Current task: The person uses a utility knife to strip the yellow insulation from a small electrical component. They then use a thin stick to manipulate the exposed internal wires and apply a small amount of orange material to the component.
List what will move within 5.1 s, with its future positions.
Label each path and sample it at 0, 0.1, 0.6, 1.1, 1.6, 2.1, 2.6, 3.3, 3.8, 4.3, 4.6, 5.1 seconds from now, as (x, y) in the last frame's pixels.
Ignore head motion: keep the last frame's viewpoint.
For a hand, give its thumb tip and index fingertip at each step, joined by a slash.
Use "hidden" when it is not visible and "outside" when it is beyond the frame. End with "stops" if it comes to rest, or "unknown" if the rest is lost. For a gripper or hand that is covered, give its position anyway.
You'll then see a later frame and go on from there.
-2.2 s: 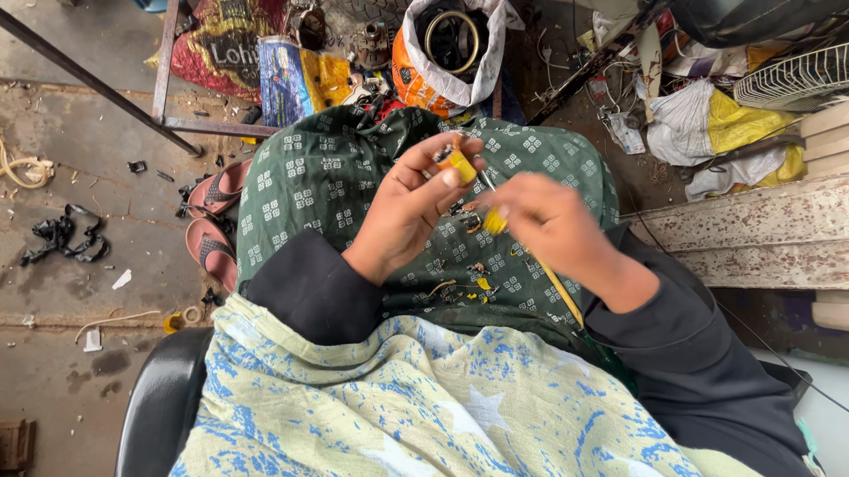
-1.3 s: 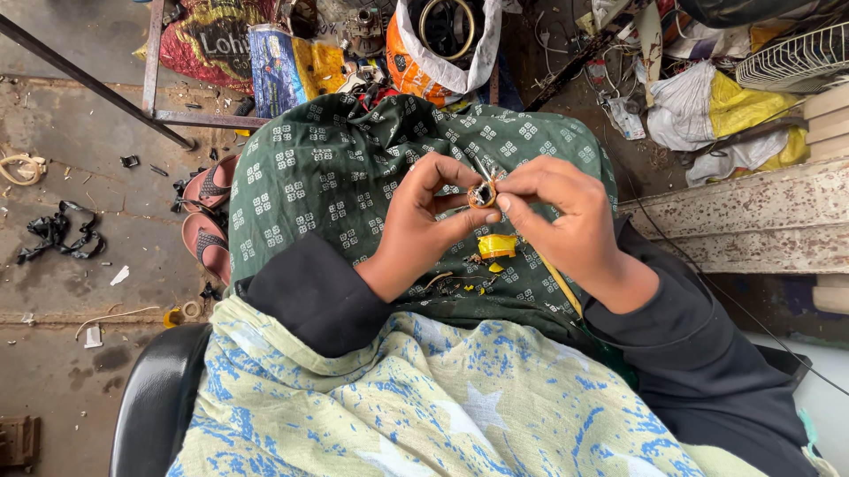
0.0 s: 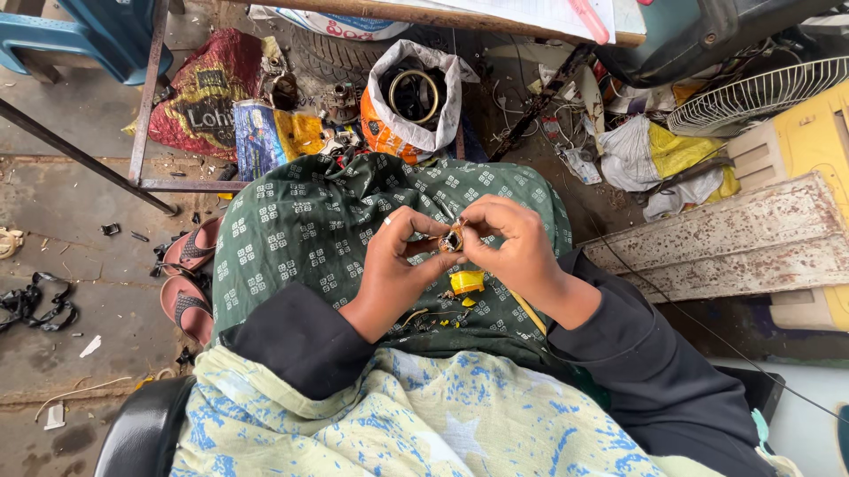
small copper-wound transformer bobbin: (452, 240) (450, 234) (439, 214) (447, 219) (447, 215) (452, 223) (443, 221) (434, 214) (451, 228) stops
small yellow insulation tape scrap: hidden hidden hidden hidden hidden hidden hidden (435, 302) (413, 311) stops
left hand: (460, 257)/(443, 233) (457, 253)/(437, 227) (427, 223)/(428, 202) (450, 239)/(435, 209) (440, 227)/(439, 201) (452, 244)/(441, 210) (450, 237)/(451, 207) (425, 217)/(447, 188) (456, 247)/(446, 220) (451, 243)/(442, 217) (455, 248)/(445, 224) (455, 247)/(439, 219)
right hand: (465, 230)/(463, 220) (469, 229)/(459, 221) (461, 228)/(458, 213) (465, 225)/(468, 218) (472, 223)/(467, 216) (471, 224)/(470, 216) (461, 234)/(466, 224) (460, 268)/(464, 261) (471, 229)/(475, 219) (465, 232)/(455, 221) (463, 233)/(464, 225) (466, 227)/(465, 217)

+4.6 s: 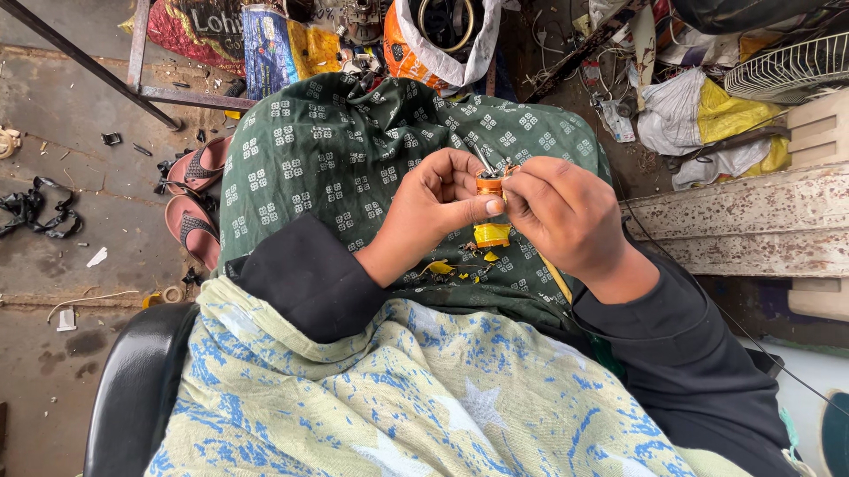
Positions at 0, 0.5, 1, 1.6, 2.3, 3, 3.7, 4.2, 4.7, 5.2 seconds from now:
small copper-wound transformer bobbin: (490, 186) (487, 181) (484, 193) (486, 189) (484, 180) (482, 184) (485, 196) (473, 182) (472, 192) (482, 180)
left hand: (494, 206)/(485, 177) (495, 204)/(479, 171) (500, 215)/(476, 179) (496, 209)/(473, 178) (490, 201)/(474, 170) (491, 207)/(471, 178) (492, 216)/(472, 189) (487, 202)/(458, 176) (478, 209)/(457, 181) (476, 194)/(481, 162)
right hand: (507, 189)/(511, 180) (512, 183)/(514, 171) (505, 192)/(508, 182) (507, 193)/(510, 185) (505, 191)/(501, 171) (509, 184)/(502, 174) (502, 185)/(502, 179) (498, 188)/(498, 176) (488, 193)/(496, 186) (514, 185)/(505, 172)

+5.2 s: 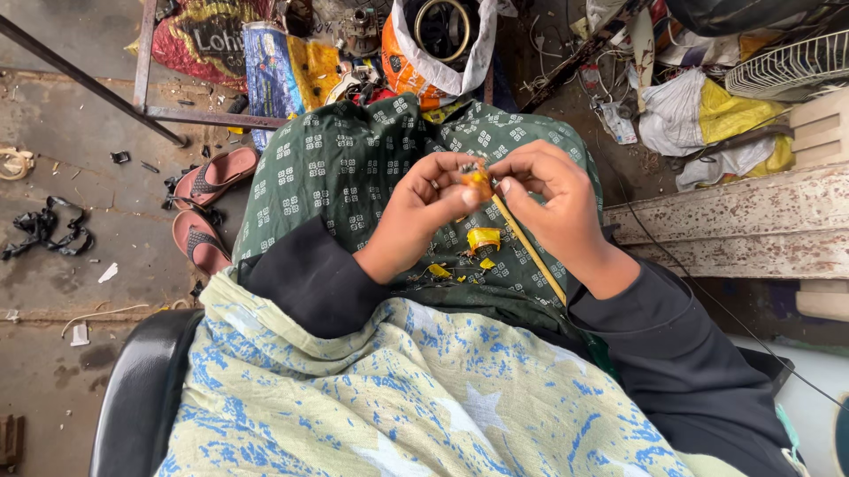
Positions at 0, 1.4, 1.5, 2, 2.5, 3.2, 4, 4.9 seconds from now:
small copper-wound transformer bobbin: (476, 180) (484, 192) (481, 188) (476, 189) (457, 191) (441, 183) (443, 176) (474, 190)
thin orange copper wire: hidden (497, 181) (496, 177) (489, 182) (487, 185) (497, 170) (500, 171) (506, 165)
left hand: (471, 194)/(475, 163) (481, 211)/(478, 174) (481, 209)/(478, 164) (469, 194)/(482, 173) (468, 198)/(482, 164) (466, 187)/(464, 174) (465, 193)/(460, 156) (458, 184)/(473, 185)
right hand: (507, 184)/(498, 172) (504, 185)/(510, 178) (504, 188)/(506, 175) (502, 183)/(501, 177) (505, 186)/(503, 179) (524, 166)/(521, 152) (520, 171)/(523, 164) (526, 164)/(522, 155)

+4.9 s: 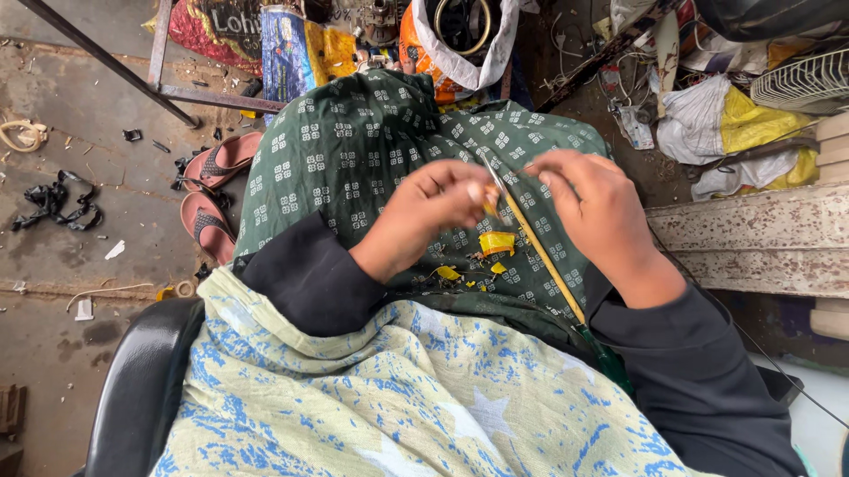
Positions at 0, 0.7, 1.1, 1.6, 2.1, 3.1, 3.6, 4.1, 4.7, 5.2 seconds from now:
small copper-wound transformer bobbin: (488, 197) (475, 190) (498, 227) (500, 235) (469, 180) (455, 175) (487, 225) (475, 196) (478, 191) (464, 203)
thin orange copper wire: (523, 172) (500, 185) (501, 193) (498, 194) (487, 211) (470, 223) (494, 190) (499, 205) (505, 238) (522, 226)
left hand: (473, 191)/(487, 191) (458, 181)/(472, 178) (489, 223)/(494, 211) (496, 234)/(500, 225) (460, 181)/(470, 171) (440, 177)/(453, 178) (480, 226)/(487, 214) (460, 188)/(470, 195) (463, 188)/(480, 184) (471, 210)/(485, 203)
right hand: (544, 172)/(541, 163) (524, 197)/(518, 152) (519, 193)/(511, 153) (512, 192)/(499, 184) (500, 223)/(484, 212) (504, 228)/(487, 176) (533, 196)/(530, 126) (510, 214)/(523, 141) (507, 267)/(504, 163) (509, 243)/(501, 166)

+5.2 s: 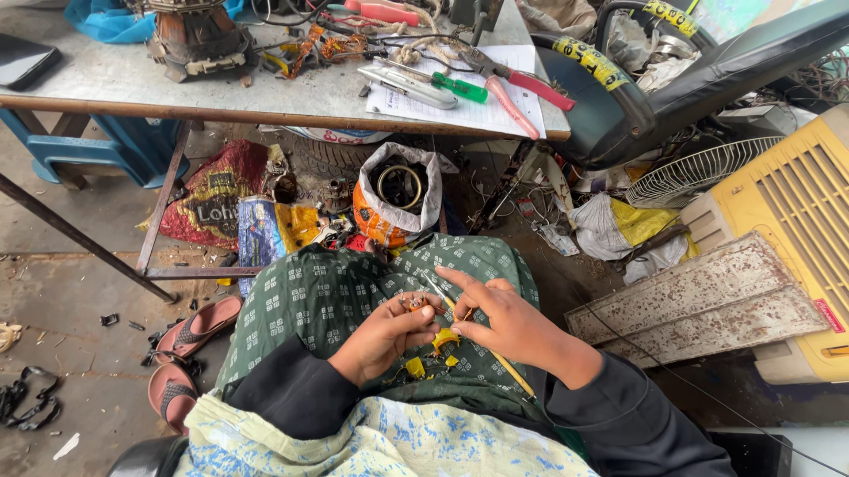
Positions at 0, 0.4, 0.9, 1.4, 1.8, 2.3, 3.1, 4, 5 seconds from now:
small copper-wound transformer bobbin: (421, 306) (431, 310) (430, 310) (422, 294) (436, 298) (422, 293) (425, 293) (442, 319) (440, 318)
thin orange copper wire: (463, 315) (463, 310) (456, 311) (452, 308) (446, 275) (453, 249) (455, 309) (488, 271) (461, 270)
left hand: (427, 311)/(438, 304) (441, 317)/(448, 311) (440, 318)/(448, 311) (427, 299)/(434, 289) (432, 307)/(442, 290) (422, 293)/(430, 281) (416, 292)/(424, 284) (440, 327)/(443, 313) (437, 327)/(443, 311)
right hand: (457, 331)/(438, 272) (458, 328)/(438, 270) (454, 324)/(436, 268) (457, 316)/(443, 263) (455, 296)/(459, 234) (465, 284)/(482, 218) (460, 313)/(448, 252) (512, 263)/(486, 220) (485, 276)/(477, 226)

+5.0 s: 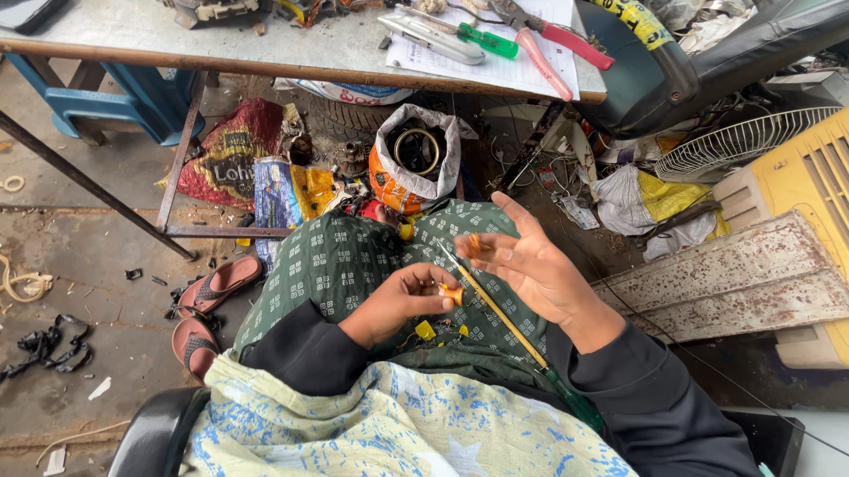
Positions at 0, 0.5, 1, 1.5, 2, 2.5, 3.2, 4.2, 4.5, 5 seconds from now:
small copper-wound transformer bobbin: (451, 293) (432, 266) (446, 284) (442, 273) (443, 271) (454, 295) (430, 267) (421, 251) (461, 290) (452, 279)
thin orange copper wire: (475, 244) (474, 293) (471, 238) (493, 228) (477, 282) (498, 238) (454, 274) (458, 286) (487, 247) (474, 279)
left hand: (447, 303)/(455, 286) (431, 274)/(433, 260) (441, 293)/(445, 274) (437, 278)/(443, 262) (443, 283)/(444, 256) (454, 308)/(461, 289) (420, 263)/(433, 255) (428, 261)/(422, 245) (457, 306)/(460, 294) (451, 294)/(452, 267)
right hand: (501, 251)/(494, 198) (488, 289)/(464, 231) (473, 279)/(474, 217) (517, 242)/(513, 186) (496, 274)/(479, 217) (511, 241)/(502, 210) (467, 286)/(465, 277) (475, 307)/(465, 300) (502, 265)/(480, 235) (472, 296)/(466, 266)

